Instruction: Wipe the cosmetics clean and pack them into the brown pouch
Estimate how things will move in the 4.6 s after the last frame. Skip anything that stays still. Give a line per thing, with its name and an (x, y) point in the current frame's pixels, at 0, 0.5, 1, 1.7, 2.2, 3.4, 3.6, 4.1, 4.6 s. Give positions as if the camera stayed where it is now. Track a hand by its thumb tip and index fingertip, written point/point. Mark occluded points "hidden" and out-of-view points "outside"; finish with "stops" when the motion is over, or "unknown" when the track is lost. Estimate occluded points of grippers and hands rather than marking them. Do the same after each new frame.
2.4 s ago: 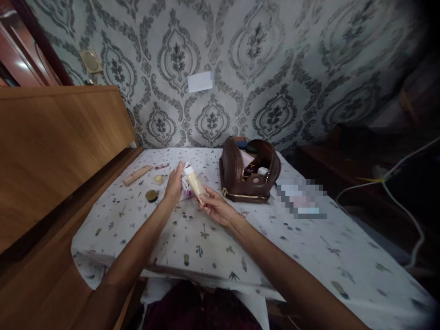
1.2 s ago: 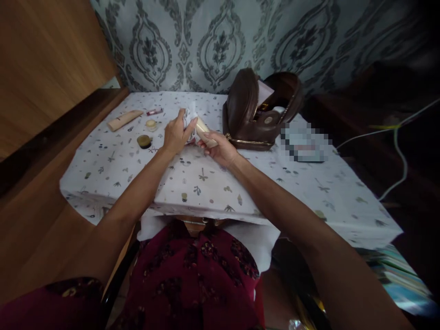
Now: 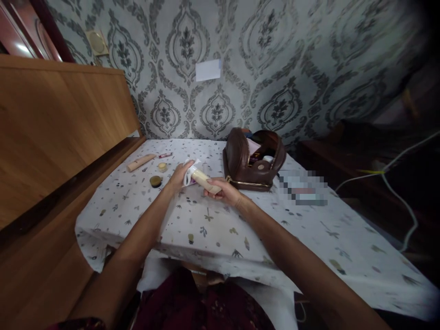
cream tube with white cap: (204, 182) (203, 182) (206, 182) (204, 177) (213, 167) (206, 174) (198, 175) (192, 173) (192, 174)
white wipe: (188, 175) (190, 178) (192, 177) (195, 174) (207, 180) (190, 179) (187, 178) (184, 175) (180, 173)
left hand: (196, 160)/(193, 170) (199, 165)/(196, 173) (199, 167)/(206, 162) (196, 161)/(193, 151) (213, 175)/(213, 174) (205, 165)/(205, 174) (193, 160)/(185, 174) unknown
right hand: (206, 181)/(203, 187) (204, 189)/(202, 179) (206, 172)/(198, 181) (209, 169)/(200, 177) (218, 165)/(212, 168) (203, 178)/(207, 173) (203, 177)/(206, 171) (200, 182)/(206, 178) (199, 181)/(202, 185)

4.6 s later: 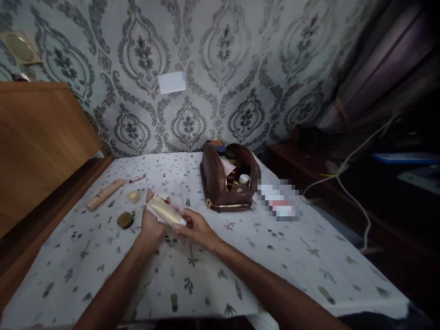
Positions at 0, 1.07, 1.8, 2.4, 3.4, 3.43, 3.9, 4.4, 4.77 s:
cream tube with white cap: (165, 212) (228, 195) (224, 143) hidden hidden hidden hidden hidden hidden
white wipe: (151, 212) (207, 200) (228, 184) (226, 194) (199, 203) (198, 203) (185, 208) (122, 168) (142, 178)
pink lip gloss: (137, 179) (137, 179) (137, 179) (137, 179) (137, 179) (137, 179) (137, 179) (137, 179) (146, 182)
left hand: (155, 188)/(163, 201) (222, 202)/(219, 190) (226, 187)/(232, 176) (224, 199)/(230, 186) (206, 210)/(210, 203) (206, 210)/(209, 204) (189, 207)/(192, 206) (128, 167)/(129, 166) (143, 178)/(145, 176)
right hand: (172, 226)/(178, 223) (235, 196)/(232, 184) (227, 139)/(224, 136) (216, 156)/(213, 154) (222, 148)/(215, 148) (222, 149)/(214, 149) (222, 144)/(216, 144) (177, 215)/(168, 217) (179, 213)/(173, 214)

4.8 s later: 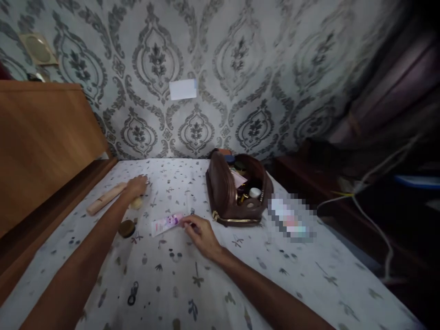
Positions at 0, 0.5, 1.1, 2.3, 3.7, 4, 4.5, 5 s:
white wipe: (147, 184) (187, 208) hidden (173, 216) (172, 218) (175, 219) (171, 216) (167, 214)
pink lip gloss: (151, 188) (165, 195) (184, 204) (182, 234) (187, 210) (182, 221) (176, 221) (169, 220)
left hand: (148, 183)/(149, 181) (194, 203)/(187, 210) unknown
right hand: (184, 225)/(177, 226) (182, 226)/(182, 216) (180, 229)/(180, 222) (181, 233)/(176, 227) (192, 215)/(188, 215) (182, 233)/(178, 230) (183, 236)/(176, 235) (186, 228)/(183, 219)

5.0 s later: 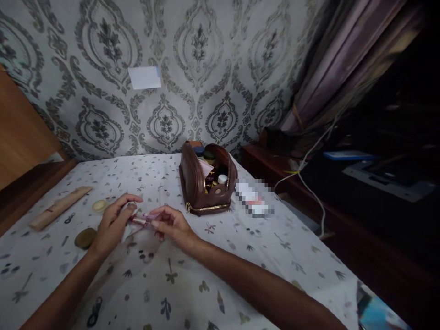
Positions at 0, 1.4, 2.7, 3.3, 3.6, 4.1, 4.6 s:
white wipe: (131, 212) (154, 226) hidden hidden (168, 232) stops
pink lip gloss: (141, 219) (201, 197) hidden hidden hidden hidden hidden
left hand: (137, 203)/(140, 202) (157, 214)/(160, 210) (173, 229)/(177, 225) (173, 230)/(178, 226) (172, 232)/(177, 227) (173, 229)/(175, 228) (175, 228)/(177, 227)
right hand: (151, 223)/(150, 215) (210, 190)/(212, 182) (220, 153)/(219, 152) (223, 154)/(221, 157) (221, 153)/(218, 155) (215, 159)/(208, 152) (214, 155)/(208, 149)

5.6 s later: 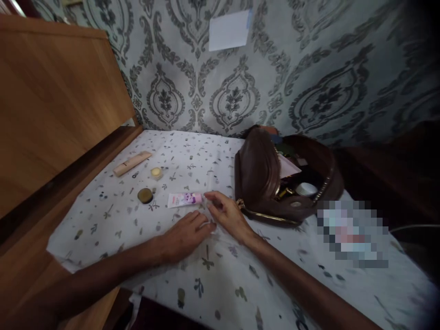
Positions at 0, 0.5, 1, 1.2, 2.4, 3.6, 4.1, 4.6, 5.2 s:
white wipe: (206, 221) (200, 202) (187, 198) (184, 199) (179, 185) (168, 204) (196, 203) (189, 206) (182, 208)
pink and white tube: (185, 199) (176, 199) (195, 201) (191, 204) (185, 208) (178, 213) (197, 210) (197, 189) (193, 198)
left hand: (205, 232)/(214, 228) (201, 204)/(205, 191) (196, 192)/(194, 197) (195, 191)/(187, 200) (187, 182)/(180, 191) (182, 179)/(184, 197) (203, 210)/(198, 178) (202, 212)/(217, 197) (188, 186)/(197, 185)
right hand: (208, 204)/(203, 196) (197, 206)/(195, 201) (194, 203)/(197, 197) (198, 204)/(198, 191) (178, 221)/(181, 207) (182, 222)/(176, 207) (193, 198)/(189, 195) (202, 191)/(189, 195) (188, 204)/(185, 216)

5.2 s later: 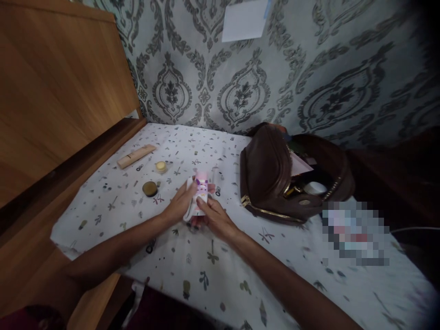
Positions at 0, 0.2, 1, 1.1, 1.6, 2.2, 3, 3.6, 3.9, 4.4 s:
white wipe: (190, 202) (191, 203) (183, 201) (186, 203) (190, 205) (188, 205) (145, 154) (170, 182) (208, 198) (197, 199)
pink and white tube: (201, 192) (203, 190) (201, 198) (206, 194) (208, 194) (210, 191) (201, 195) (204, 188) hidden hidden
round dark jar with gold lid: (150, 189) (150, 189) (150, 189) (150, 189) (150, 189) (150, 189) (150, 189) (180, 186) (217, 200) (206, 211)
left hand: (197, 179)/(204, 180) (211, 195)/(209, 192) (198, 179)/(198, 194) (203, 186)/(201, 195) (204, 187)/(195, 198) (205, 192)/(194, 200) (151, 156)/(152, 163) (182, 179)/(180, 188) (220, 185)/(216, 198) (212, 177)/(213, 193)
right hand: (196, 197)/(191, 210) (200, 195)/(191, 207) (210, 184)/(207, 182) (215, 181)/(212, 180) (206, 197)/(202, 195) (211, 196)/(210, 186) (207, 205)/(201, 201) (200, 202)/(194, 196) (214, 203)/(206, 198) (207, 221)/(207, 203)

